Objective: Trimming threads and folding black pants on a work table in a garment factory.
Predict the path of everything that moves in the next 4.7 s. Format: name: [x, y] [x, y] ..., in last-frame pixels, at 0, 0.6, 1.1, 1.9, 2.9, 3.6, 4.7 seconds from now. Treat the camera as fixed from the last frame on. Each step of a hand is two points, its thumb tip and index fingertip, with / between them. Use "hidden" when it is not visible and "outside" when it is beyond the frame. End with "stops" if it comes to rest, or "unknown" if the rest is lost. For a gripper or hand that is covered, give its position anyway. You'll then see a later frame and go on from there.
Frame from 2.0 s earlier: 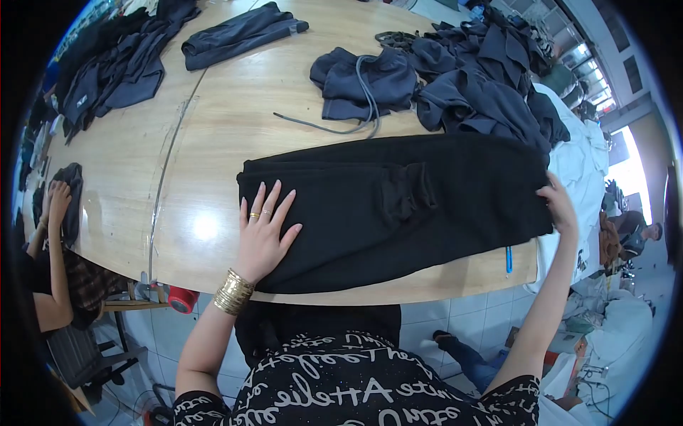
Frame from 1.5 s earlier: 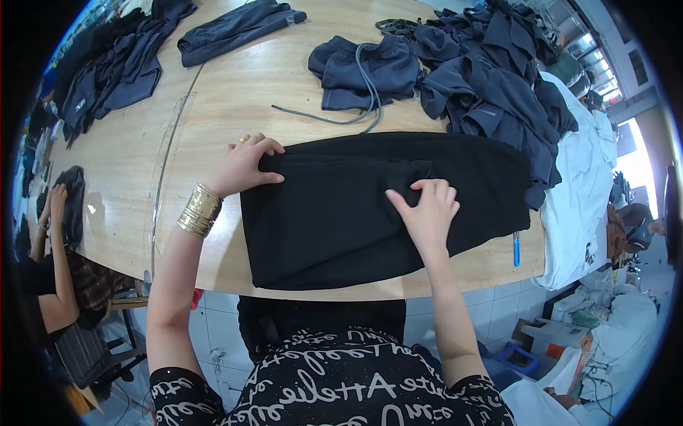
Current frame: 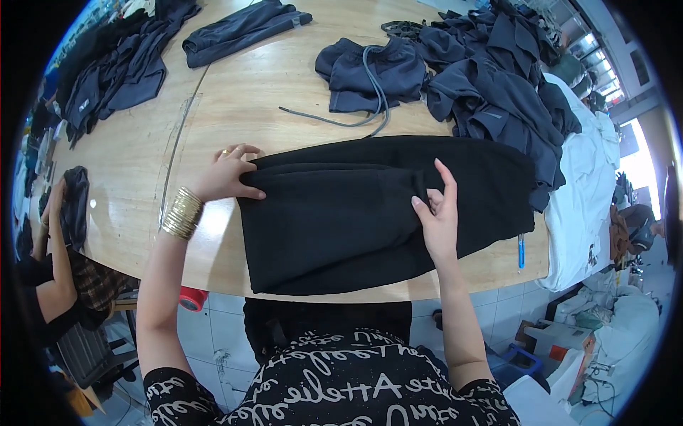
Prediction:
black pants: [382, 211] [385, 210] [392, 205] [331, 213] [321, 214] [331, 198] [333, 204]
left hand: [259, 200]/[253, 172] [329, 257]/[321, 205] [411, 235]/[419, 199] [255, 271]/[265, 266] [282, 208]/[256, 171] [235, 204]/[252, 196] [216, 245]/[207, 224]
right hand: [413, 203]/[432, 166] [402, 209]/[406, 178] [516, 221]/[512, 216] [347, 267]/[317, 240] [356, 200]/[358, 171] [387, 201]/[418, 174] [441, 255]/[453, 234]

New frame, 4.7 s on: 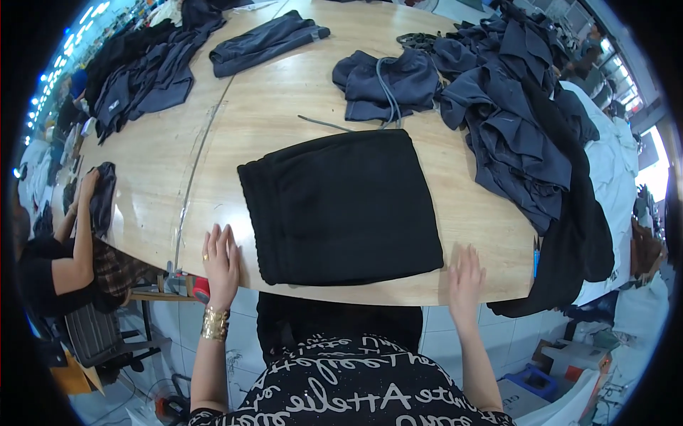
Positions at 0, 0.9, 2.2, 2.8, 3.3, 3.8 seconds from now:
left hand: [231, 244]/[224, 224] [232, 254]/[222, 232] [235, 235]/[233, 212] [236, 244]/[234, 220] stops
right hand: [450, 264]/[463, 243] [441, 281]/[452, 259] [448, 268]/[458, 248] [445, 275]/[454, 254] stops

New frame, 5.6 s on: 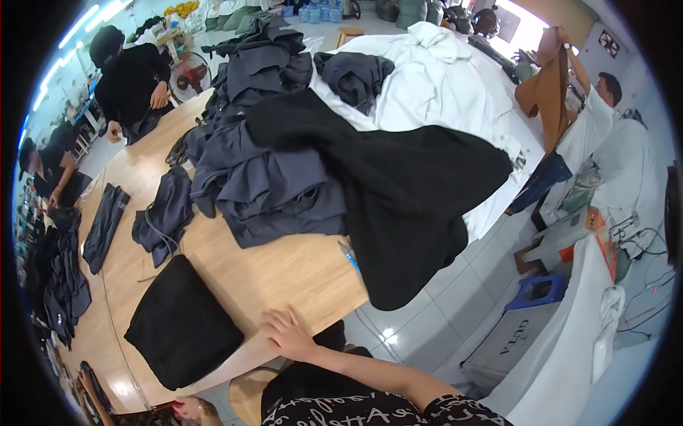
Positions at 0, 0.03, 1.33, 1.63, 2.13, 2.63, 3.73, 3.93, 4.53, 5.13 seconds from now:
black pants: [184, 323] [184, 323] [184, 323] [184, 323] [200, 323] [212, 314] [192, 277] [220, 185] [384, 190] [390, 189]
black hoodie: [400, 186] [400, 186] [400, 186] [400, 186] [400, 186] [400, 186] [475, 160] [483, 162] [545, 168] [601, 44]
round wooden stool: [252, 394] [252, 394] [247, 415] [246, 414] [239, 414] stops
left hand: [184, 395]/[173, 398] [192, 396]/[181, 401] [220, 395]/[206, 390] [259, 420]/[252, 416] [163, 339]/[156, 328] [196, 356]/[191, 347] [160, 303]/[173, 303] [153, 223]/[174, 227] [370, 202]/[359, 202] [485, 311]/[502, 208]
right hand: [272, 337]/[265, 316] [279, 339]/[271, 319] [341, 348]/[307, 336] [315, 349]/[297, 331] [233, 323]/[244, 327] [358, 215]/[376, 185] [528, 120]/[516, 121] [543, 130]/[530, 131] [612, 122]/[600, 119] unknown

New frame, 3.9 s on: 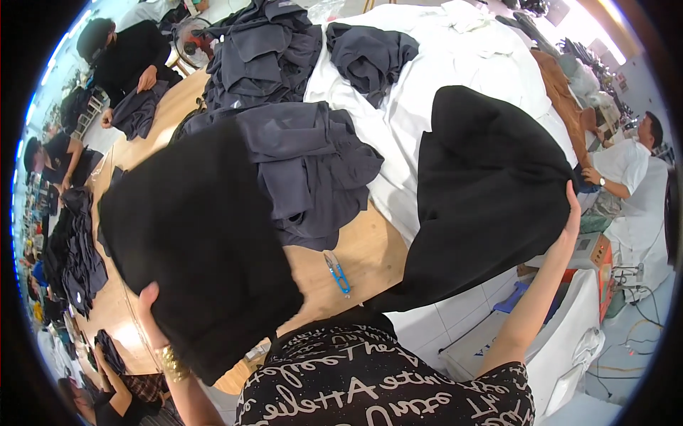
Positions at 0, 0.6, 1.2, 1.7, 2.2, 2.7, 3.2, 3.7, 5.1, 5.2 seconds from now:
black pants: [197, 245] [375, 208] stops
black hoodie: [491, 192] [554, 226] [594, 387] [174, 279] [203, 263] [187, 295] [161, 281] [214, 249] [205, 253] [205, 253]
left hand: [150, 282]/[167, 272] [359, 217]/[351, 208] [402, 392]/[457, 315] [196, 304]/[213, 295] [169, 314]/[173, 309] [144, 318]/[152, 308] [146, 302]/[154, 293] [168, 317]/[166, 313] [278, 318]/[281, 299] [302, 310]/[304, 285]
right hand: [568, 180]/[553, 176] [645, 215]/[634, 203] unknown

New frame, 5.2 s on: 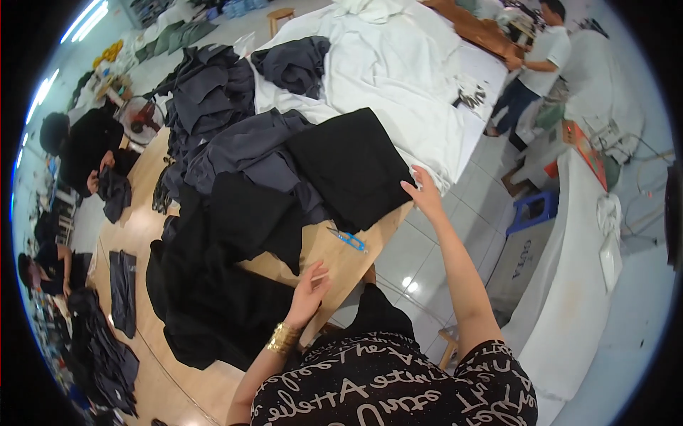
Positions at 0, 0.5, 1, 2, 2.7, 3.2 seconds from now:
black pants: [350, 168] [349, 170] [353, 160] [204, 394] [199, 405] [199, 405]
black hoodie: [219, 277] [219, 277] [219, 277] [219, 277] [218, 283] [243, 150]
left hand: [330, 283]/[322, 262] [355, 214]/[329, 221] [355, 199]/[343, 197] [238, 416]/[225, 411] [263, 326]/[235, 320] [214, 393]/[202, 388]
right hand: [401, 184]/[411, 167] [383, 166]/[388, 163] [387, 158]/[385, 160] [222, 376]/[211, 362] [226, 307]/[232, 294] [304, 78]/[302, 75]

